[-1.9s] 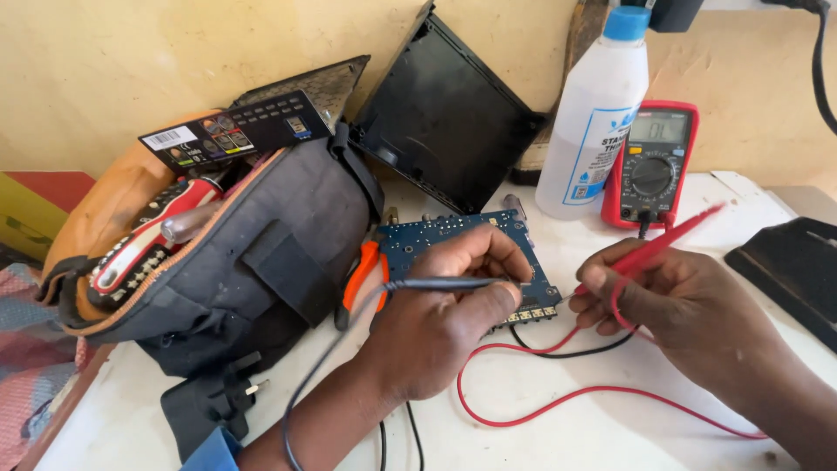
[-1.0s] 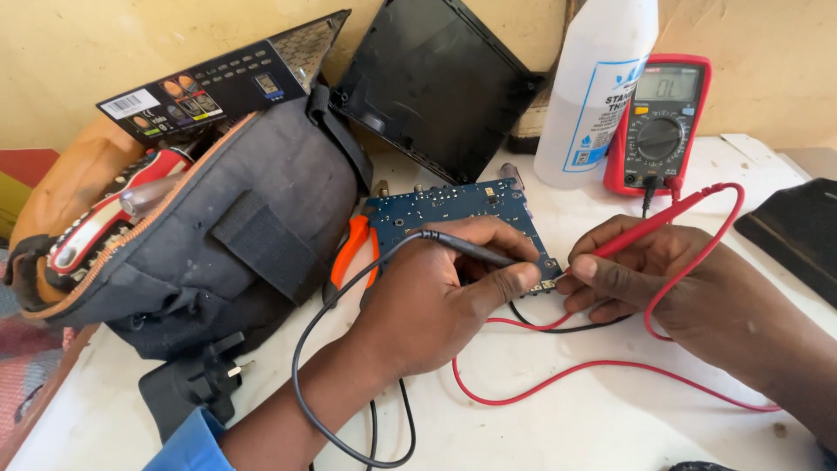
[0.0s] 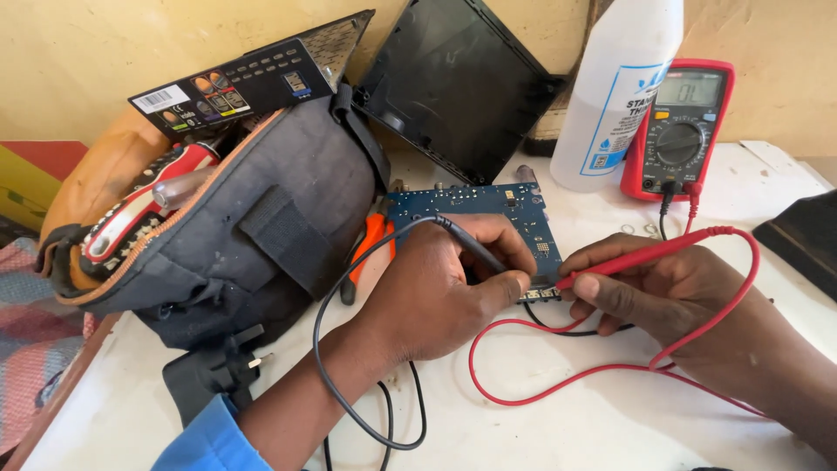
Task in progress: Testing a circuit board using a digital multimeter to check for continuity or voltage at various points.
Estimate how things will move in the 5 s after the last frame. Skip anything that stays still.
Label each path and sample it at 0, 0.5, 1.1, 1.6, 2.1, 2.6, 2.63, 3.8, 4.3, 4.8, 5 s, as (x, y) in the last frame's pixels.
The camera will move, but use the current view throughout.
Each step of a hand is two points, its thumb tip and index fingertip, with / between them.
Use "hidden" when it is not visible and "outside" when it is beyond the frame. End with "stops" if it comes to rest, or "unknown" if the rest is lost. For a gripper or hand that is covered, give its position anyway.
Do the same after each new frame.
left hand: (520, 281)/(524, 286) (523, 281)/(524, 287) (520, 282)/(525, 289) (520, 281)/(526, 290) (519, 283)/(524, 291) (520, 281)/(526, 290) (520, 282)/(525, 290) (537, 283)/(537, 284) stops
right hand: (577, 286)/(555, 279) (573, 285)/(554, 284) (574, 284)/(555, 286) (575, 284)/(556, 286) (575, 282)/(556, 286) (575, 284)/(556, 288) (574, 284)/(556, 289) (585, 269)/(577, 293) stops

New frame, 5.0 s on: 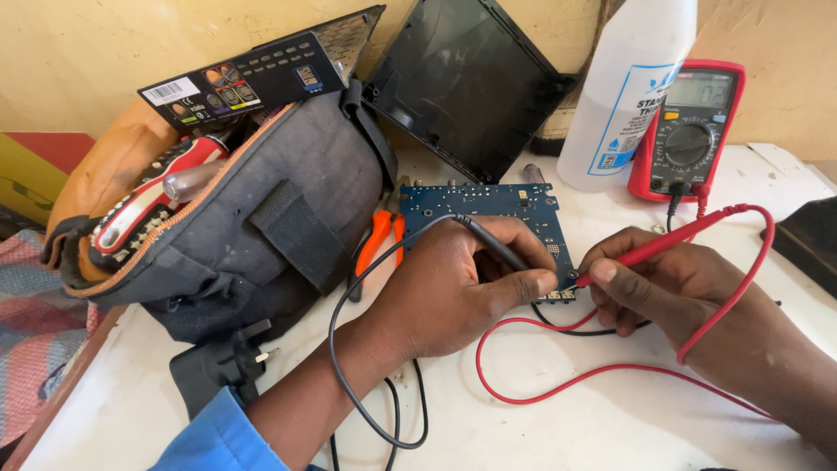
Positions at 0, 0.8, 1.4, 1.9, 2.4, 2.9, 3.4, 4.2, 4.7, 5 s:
black multimeter probe: (498, 249) (503, 246) (500, 247) (501, 245) (499, 240) (501, 242) (509, 252) (517, 261) stops
red multimeter probe: (649, 247) (662, 253) stops
left hand: (552, 280)/(548, 281) (557, 279)/(554, 274) (552, 280)/(546, 286) (556, 283)/(546, 290) (548, 277)/(541, 284) (560, 279)/(551, 283) (568, 288)/(560, 290) (572, 295)/(563, 289) (565, 294)/(563, 293) (565, 298)/(560, 295)

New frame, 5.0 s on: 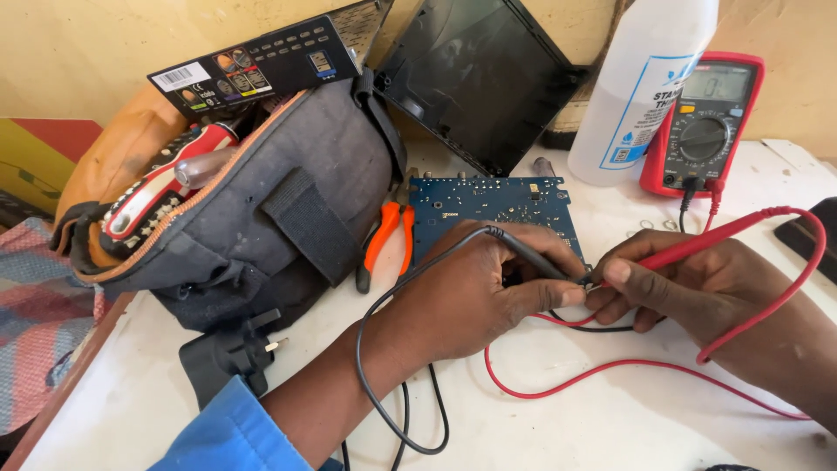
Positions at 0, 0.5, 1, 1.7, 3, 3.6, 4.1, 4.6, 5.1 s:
black multimeter probe: (532, 256) (533, 257) (536, 256) (532, 267) (536, 292) (548, 311) (552, 317) (559, 321) (562, 321)
left hand: (578, 290)/(573, 288) (576, 288)/(575, 292) (582, 297)/(581, 289) (579, 298)/(581, 287) (577, 305)/(585, 298) (584, 310)/(589, 304) (585, 312)/(589, 302) (583, 311)/(585, 303) (583, 304)/(585, 304)
right hand: (610, 271)/(595, 286) (602, 268)/(592, 290) (605, 263)/(592, 284) (597, 257)/(586, 294) stops

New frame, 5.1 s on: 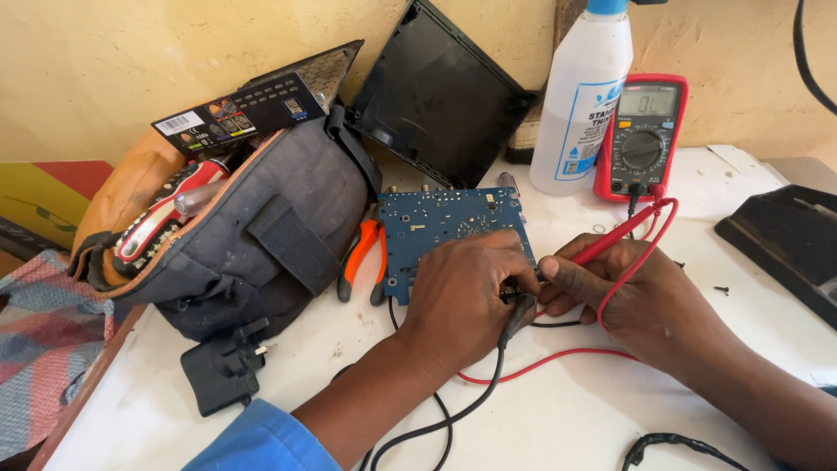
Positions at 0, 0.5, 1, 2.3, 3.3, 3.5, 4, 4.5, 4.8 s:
black multimeter probe: (515, 318) (513, 321) (526, 318) (493, 308) (483, 271) (484, 277) (471, 270) (470, 282) (469, 281)
red multimeter probe: (604, 242) (607, 240) (606, 240) (609, 241) (619, 285) (630, 279) (636, 242) (616, 254) (614, 255)
left hand: (533, 302)/(534, 302) (534, 306)/(537, 299) (533, 297)/(533, 301) (540, 295)/(537, 294) (543, 298)/(517, 296) (536, 305)/(525, 291) (525, 281)/(526, 277) (524, 283)/(518, 282) (521, 293)/(516, 285)
right hand: (542, 265)/(541, 295) (542, 260)/(542, 293) (543, 262)/(543, 292) (543, 258)/(538, 288) (533, 289)/(536, 281) (541, 285)/(549, 270) (570, 240)/(567, 252) (551, 273)/(556, 277) (550, 270)/(559, 276)

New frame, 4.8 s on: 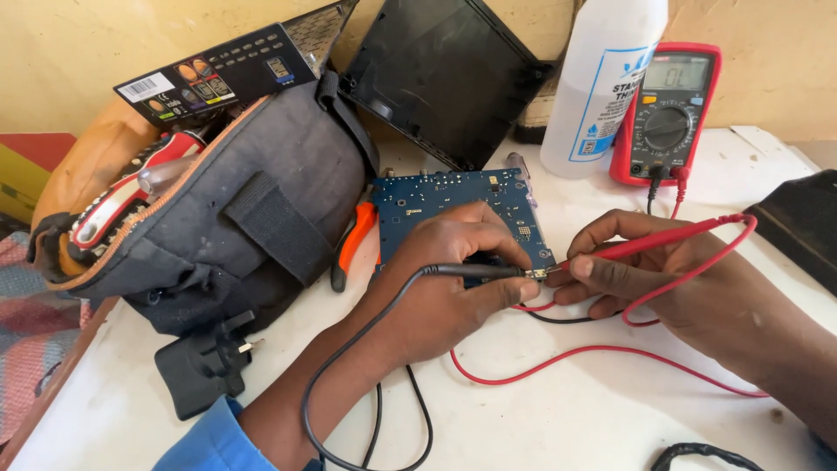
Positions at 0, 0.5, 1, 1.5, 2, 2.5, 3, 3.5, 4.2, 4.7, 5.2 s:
red multimeter probe: (642, 243) (642, 245) (642, 262) (642, 262) (640, 266) (648, 277) (636, 293) (631, 298) (630, 296) (639, 295) (634, 305)
right hand: (570, 259)/(578, 266) (568, 260)/(570, 272) (551, 288)/(568, 280) (551, 291)/(567, 279) (548, 291)/(570, 280) (538, 296)/(573, 285) (544, 297)/(562, 291) (537, 296)/(559, 295) (541, 295)/(559, 291) (545, 294)/(558, 293) (547, 297)/(554, 296)

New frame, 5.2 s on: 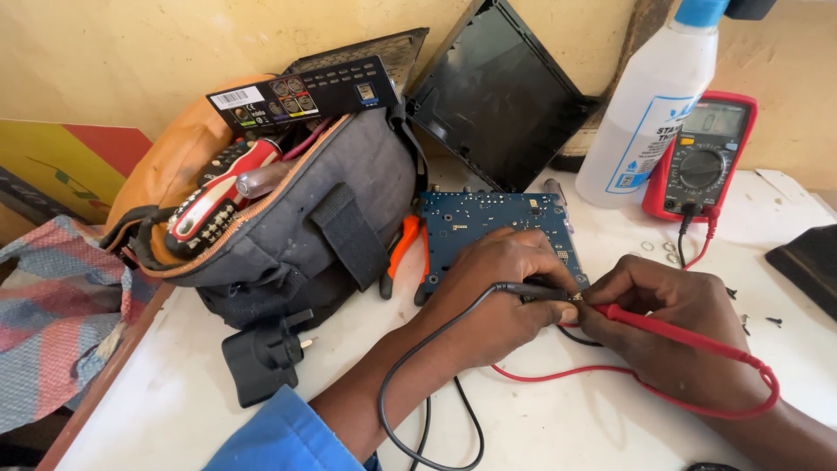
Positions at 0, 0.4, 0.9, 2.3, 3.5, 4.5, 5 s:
red multimeter probe: (668, 331) (674, 328) (675, 325) (660, 263) (669, 255) (661, 260) (664, 260)
right hand: (582, 317)/(589, 316) (582, 319)/(590, 317) (581, 321)/(590, 314) (653, 273)/(618, 262) (620, 279)/(604, 285) (609, 279)/(593, 290) (610, 277)/(596, 288)

